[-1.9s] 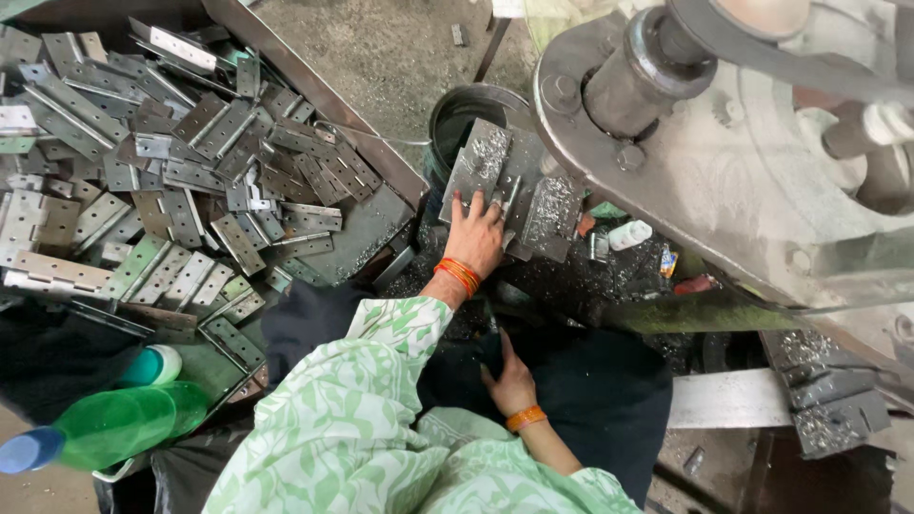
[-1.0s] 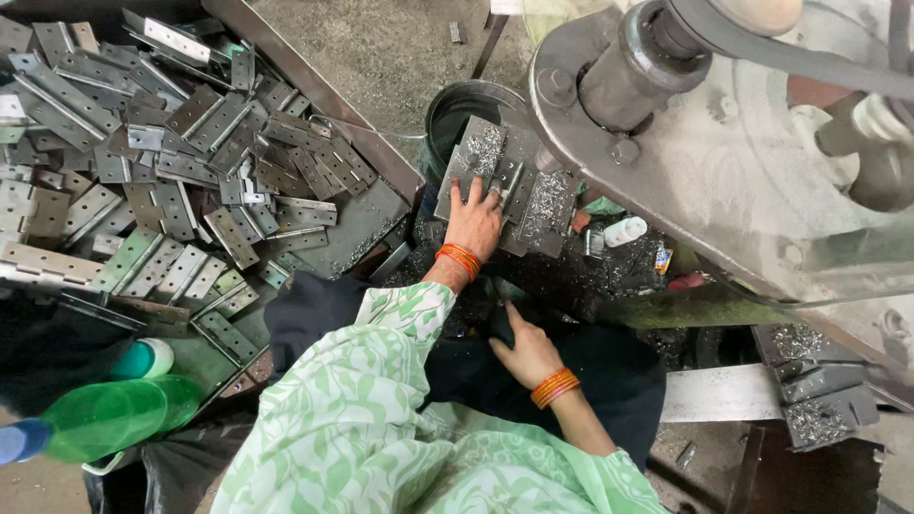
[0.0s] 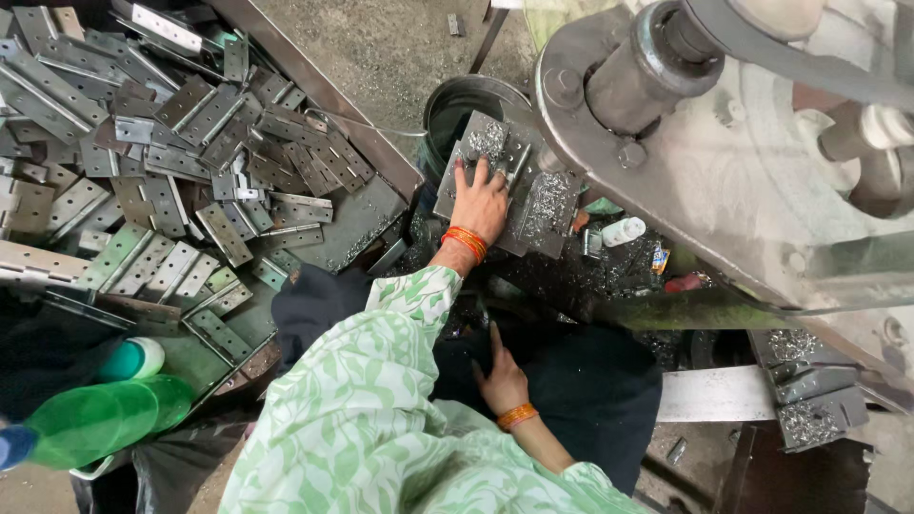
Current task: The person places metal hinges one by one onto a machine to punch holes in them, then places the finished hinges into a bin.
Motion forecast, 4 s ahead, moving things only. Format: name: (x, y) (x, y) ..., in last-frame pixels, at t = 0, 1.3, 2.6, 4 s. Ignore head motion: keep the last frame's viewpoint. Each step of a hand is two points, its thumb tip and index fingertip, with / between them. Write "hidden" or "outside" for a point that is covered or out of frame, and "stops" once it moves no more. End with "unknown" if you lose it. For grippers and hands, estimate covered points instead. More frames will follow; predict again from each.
dark machine lever handle: (481, 326) (491, 295) (495, 295) (504, 292)
grey steel hinge: hidden hidden (233, 138) (504, 208)
left hand: (502, 199)/(501, 188) (395, 191)/(388, 176) (238, 184)/(224, 159) (490, 236)/(492, 218)
right hand: (476, 362)/(497, 319) (504, 336)/(516, 297) (510, 338)/(517, 303) (497, 340)/(515, 285)

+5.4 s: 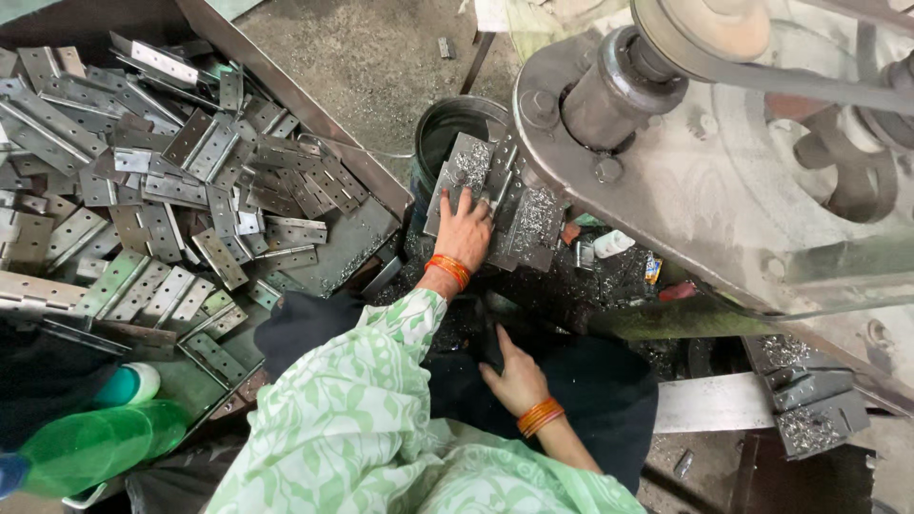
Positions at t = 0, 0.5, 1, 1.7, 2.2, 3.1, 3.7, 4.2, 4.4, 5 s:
dark machine lever handle: (488, 326) (481, 332) (473, 339) (491, 323) (492, 323) (474, 313) (469, 339) stops
grey steel hinge: (498, 197) (499, 185) (499, 180) (491, 229) (490, 237) (492, 227) (484, 215) (495, 201) (496, 202) (494, 185)
left hand: (485, 228)/(485, 215) (485, 224)/(486, 209) (490, 216)/(489, 200) (473, 274)/(473, 263) (482, 267)/(484, 250) (471, 261)/(473, 240) (474, 250)/(473, 230) (485, 231)/(485, 215) (483, 238)/(481, 225) (482, 231)/(480, 216)
right hand: (483, 364)/(502, 317) (477, 378)/(497, 331) (469, 383)/(489, 339) (484, 366)/(500, 316) (486, 364)/(502, 318) (495, 277)/(497, 252) (462, 387)/(485, 339) (469, 377)/(488, 333) (467, 377)/(487, 330) (461, 378)/(482, 331)

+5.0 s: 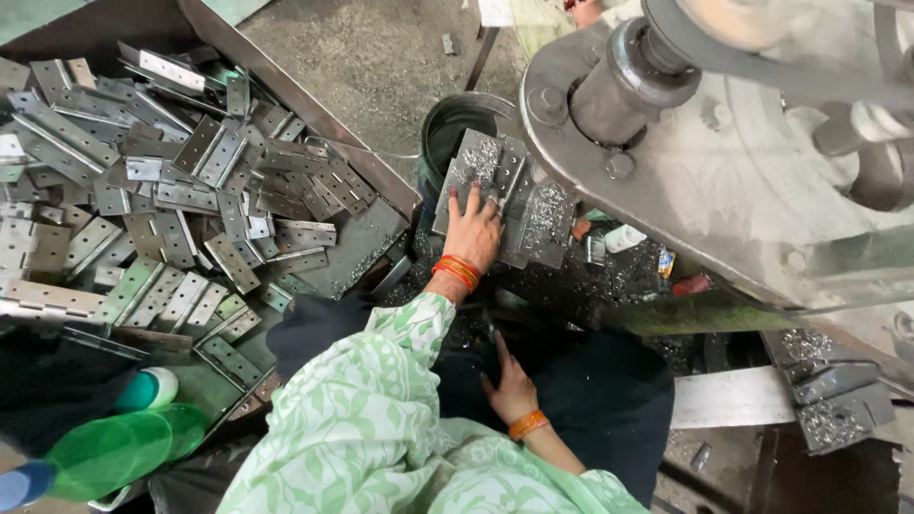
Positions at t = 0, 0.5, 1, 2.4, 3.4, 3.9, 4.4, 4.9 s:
dark machine lever handle: (487, 331) (490, 334) (488, 311) (503, 318) (498, 321) (497, 333) (488, 332) (490, 332)
brownish steel hinge: hidden hidden hidden (526, 246) (499, 212) (504, 216) (502, 198) (509, 186)
left hand: (497, 226)/(495, 211) (503, 217)/(499, 201) (406, 210)/(401, 191) (517, 274)/(537, 257) (493, 245)/(490, 237) (491, 242)/(493, 230) (494, 232)/(493, 223) (495, 221)/(493, 211)
right hand: (478, 373)/(498, 326) (485, 375)/(502, 331) (500, 354)/(507, 311) (500, 357)/(507, 310) (497, 357)/(507, 314) (493, 374)/(508, 323) (487, 380)/(503, 329) (488, 371)/(500, 325)

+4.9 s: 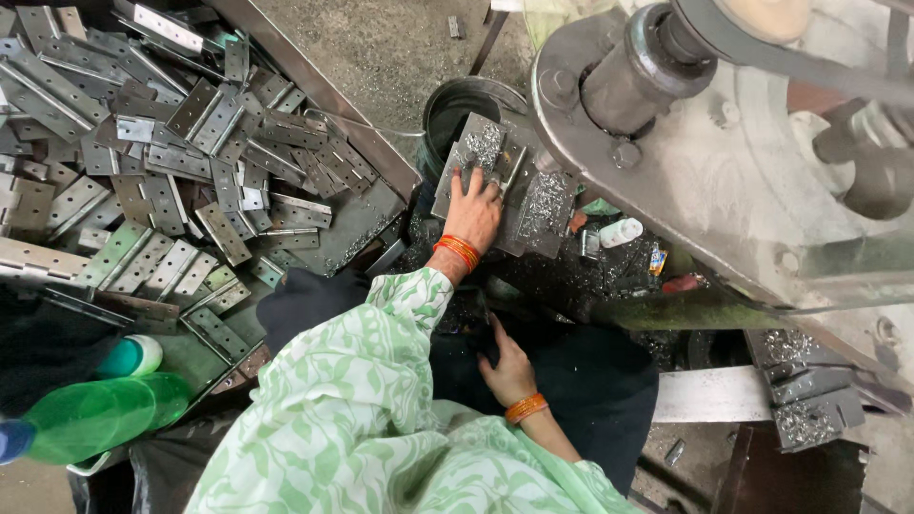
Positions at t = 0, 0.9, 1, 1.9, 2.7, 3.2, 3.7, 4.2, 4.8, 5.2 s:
dark machine lever handle: (481, 320) (485, 309) (487, 308) (472, 335) (489, 315) (490, 304) (491, 296) (490, 301) (489, 307) (483, 320)
brownish steel hinge: (510, 174) (514, 170) (512, 159) (514, 160) (499, 208) (496, 228) (532, 234) (496, 218) (498, 202) (500, 202)
left hand: (493, 209)/(492, 199) (499, 203)/(497, 186) (501, 204)/(498, 190) (499, 204)/(500, 185) (483, 250)/(478, 237) (484, 259)/(489, 238) (504, 224)/(499, 214) (481, 229)/(478, 214) (485, 229)/(484, 216) (485, 229)/(486, 213)
right hand: (478, 358)/(492, 313) (482, 353)/(491, 309) (488, 343)/(491, 308) (470, 366)/(475, 335) (485, 341)/(489, 307) (485, 339)/(497, 298) (545, 259)/(553, 249) (495, 257)/(497, 243) (481, 350)/(502, 301) (471, 360)/(494, 314)

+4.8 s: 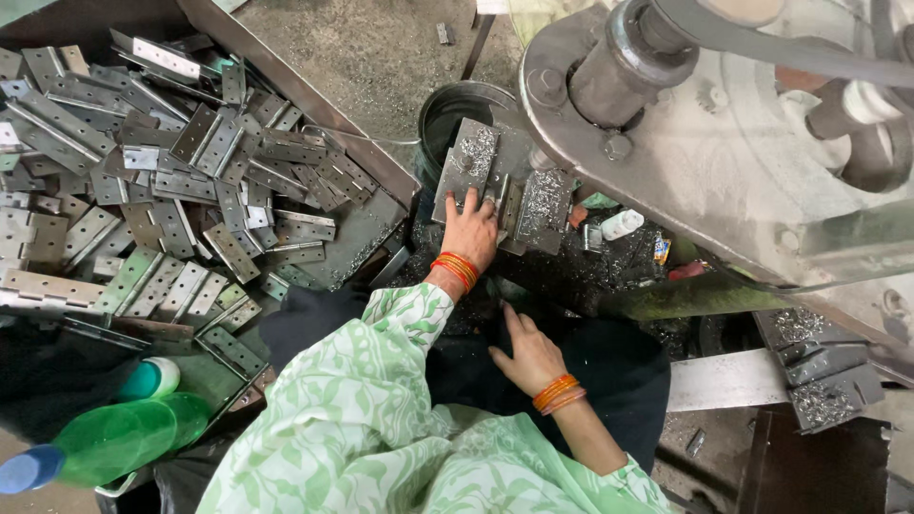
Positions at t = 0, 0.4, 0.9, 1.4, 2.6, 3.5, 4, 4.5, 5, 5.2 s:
brownish steel hinge: (501, 203) (503, 202) (503, 201) (508, 201) (505, 160) (517, 157) stops
shiny steel hinge: hidden hidden hidden hidden hidden hidden hidden hidden (283, 281) (272, 266)
left hand: (490, 230)/(488, 216) (491, 230)/(490, 214) (491, 232)/(487, 219) (492, 227)/(493, 214) (494, 210)/(493, 198) (460, 210)/(459, 187) (266, 256)/(252, 242) (287, 276)/(272, 255) (283, 290)/(266, 274) (275, 286)/(253, 266)

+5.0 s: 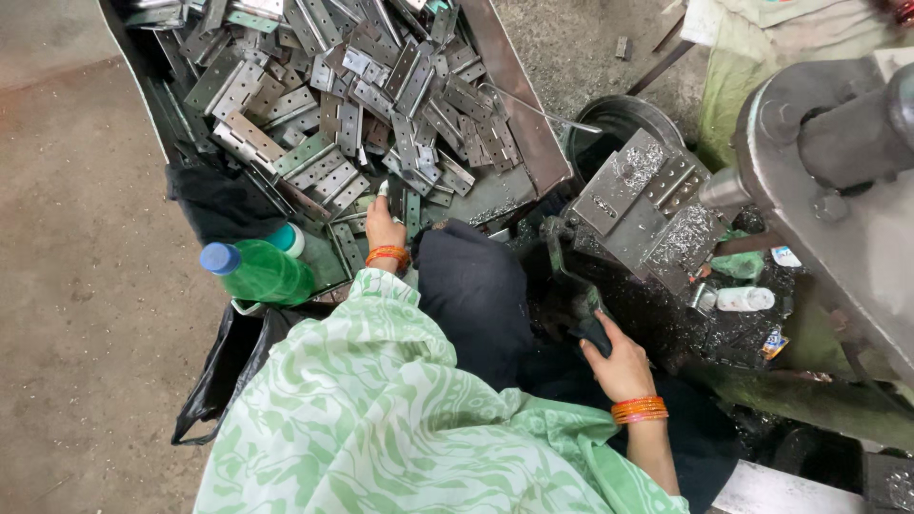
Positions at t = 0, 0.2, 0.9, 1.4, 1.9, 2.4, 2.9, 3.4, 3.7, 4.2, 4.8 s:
dark machine lever handle: (583, 303) (583, 301) (592, 308) (590, 314) (589, 312) (568, 325) (567, 325) (581, 318) (562, 327) (559, 334) (578, 320)
shiny steel hinge: (397, 208) (397, 191) (633, 225) (631, 229) (635, 219) (640, 211) (643, 205) (647, 202) (648, 200) (654, 194) (662, 186)
left hand: (393, 216)/(386, 196) (391, 209)/(382, 184) (631, 229)/(635, 210) (603, 274)/(631, 255) (613, 240)/(615, 225) (612, 238)/(618, 223) (616, 227)/(622, 213) (616, 230)/(624, 218) (616, 229)/(622, 217) (625, 217)/(632, 204) (635, 223)/(636, 203)
right hand: (583, 343)/(598, 312) (582, 343)/(596, 312) (576, 343)/(598, 307) (573, 345)/(593, 310) (568, 346)/(601, 306) (545, 364)/(584, 328) (548, 354)/(583, 319) (560, 355)/(592, 318) (540, 368)/(577, 334) (540, 364)/(575, 327) (560, 355)/(590, 316)

